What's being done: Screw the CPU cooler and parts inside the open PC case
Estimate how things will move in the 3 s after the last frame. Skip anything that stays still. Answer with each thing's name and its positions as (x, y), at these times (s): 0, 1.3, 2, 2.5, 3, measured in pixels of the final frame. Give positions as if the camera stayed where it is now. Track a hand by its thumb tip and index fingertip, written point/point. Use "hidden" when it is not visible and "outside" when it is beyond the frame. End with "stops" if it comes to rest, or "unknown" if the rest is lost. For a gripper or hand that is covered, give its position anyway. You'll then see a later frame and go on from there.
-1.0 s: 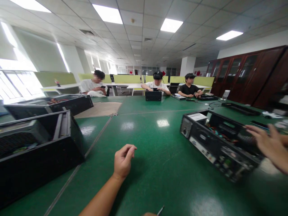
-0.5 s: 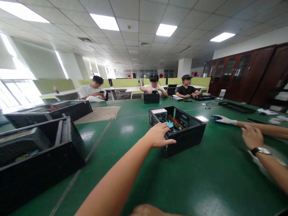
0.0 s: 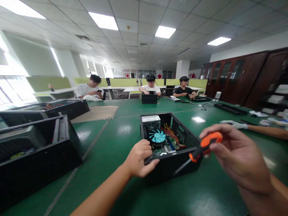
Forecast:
orange and black screwdriver: (202, 150) (163, 155) (141, 166) (159, 156) hidden
open black PC case with teal fan: (169, 146) (161, 173) (159, 175) (157, 171) (157, 171)
left hand: (158, 159)/(149, 164) outside outside (106, 178)/(118, 164) (99, 146)/(109, 147)
right hand: (202, 149)/(199, 139) (161, 158)/(161, 154) (147, 167)/(138, 166) (151, 174)/(139, 163) (128, 164)/(120, 161)

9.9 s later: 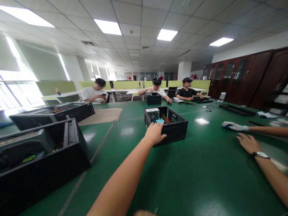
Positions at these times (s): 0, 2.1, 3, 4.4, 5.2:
orange and black screwdriver: (156, 211) (147, 158) hidden hidden hidden
open black PC case with teal fan: (166, 124) hidden (153, 100) stops
right hand: (237, 137)/(233, 137) (148, 163)/(144, 157) unknown

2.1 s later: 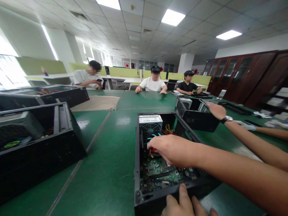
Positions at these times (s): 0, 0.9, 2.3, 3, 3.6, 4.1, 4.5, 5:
orange and black screwdriver: (152, 151) hidden hidden hidden (175, 196) (231, 193) (251, 175) (240, 176)
open black PC case with red graphics card: (197, 114) (197, 114) (197, 114) (197, 114) (187, 116) (189, 131) (184, 172) (186, 182)

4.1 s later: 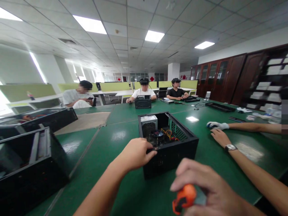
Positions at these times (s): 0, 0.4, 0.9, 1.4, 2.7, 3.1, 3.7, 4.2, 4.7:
orange and black screwdriver: (184, 199) (202, 178) (197, 181) (166, 151) (137, 166) (139, 167) (178, 181) (202, 189) (211, 187)
open black PC case with teal fan: (143, 103) (143, 103) (143, 103) (143, 103) (143, 103) (143, 103) (143, 103) (180, 121) (181, 128)
open black PC case with red graphics card: (166, 141) (163, 185) (167, 195) (167, 195) (167, 195) (167, 195) (147, 140) (136, 107) (136, 107)
left hand: (156, 155)/(151, 156) (142, 189)/(165, 163) (149, 188)/(151, 166) (148, 153)/(149, 148) (143, 152)/(142, 156) (134, 158)/(140, 145) unknown
right hand: outside/(168, 200) (207, 178)/(201, 160) (200, 183)/(193, 167) (170, 152)/(162, 144) (139, 165)/(128, 161) (139, 164)/(137, 157) unknown

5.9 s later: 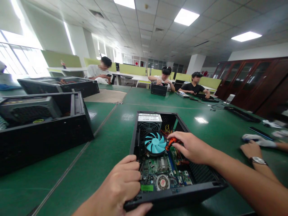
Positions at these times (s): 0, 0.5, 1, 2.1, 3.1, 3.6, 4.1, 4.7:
orange and black screwdriver: (171, 143) (156, 147) (148, 148) hidden hidden hidden (167, 185) (168, 157)
open black PC case with teal fan: (171, 161) (170, 160) (165, 162) (158, 88) stops
open black PC case with red graphics card: (159, 89) (159, 89) (159, 89) (159, 89) (159, 89) (159, 89) (159, 89) (205, 128)
left hand: (148, 200)/(134, 208) (148, 200)/(132, 207) (123, 214)/(137, 183) (118, 126)/(122, 126) (122, 125)/(125, 127) (121, 124)/(124, 126) (122, 124)/(125, 125) (197, 120)/(186, 127)
right hand: (173, 145)/(167, 141) (162, 148)/(152, 145) (148, 151)/(147, 147) (132, 135)/(133, 130) (124, 188)/(127, 171) unknown

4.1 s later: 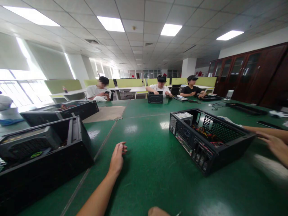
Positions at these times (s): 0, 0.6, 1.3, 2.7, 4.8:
orange and black screwdriver: (178, 214) (173, 179) (166, 137) (161, 142) hidden
open black PC case with red graphics card: (208, 138) (208, 136) (168, 174) (168, 174) (143, 119)
left hand: (122, 144)/(126, 144) (199, 128)/(189, 136) (136, 172)/(156, 149) (147, 145)/(148, 145) (113, 137)/(119, 137)
right hand: outside/(190, 215) (258, 130)/(244, 137) (166, 140)/(163, 131) (164, 144)/(157, 138) (146, 144)/(143, 141)

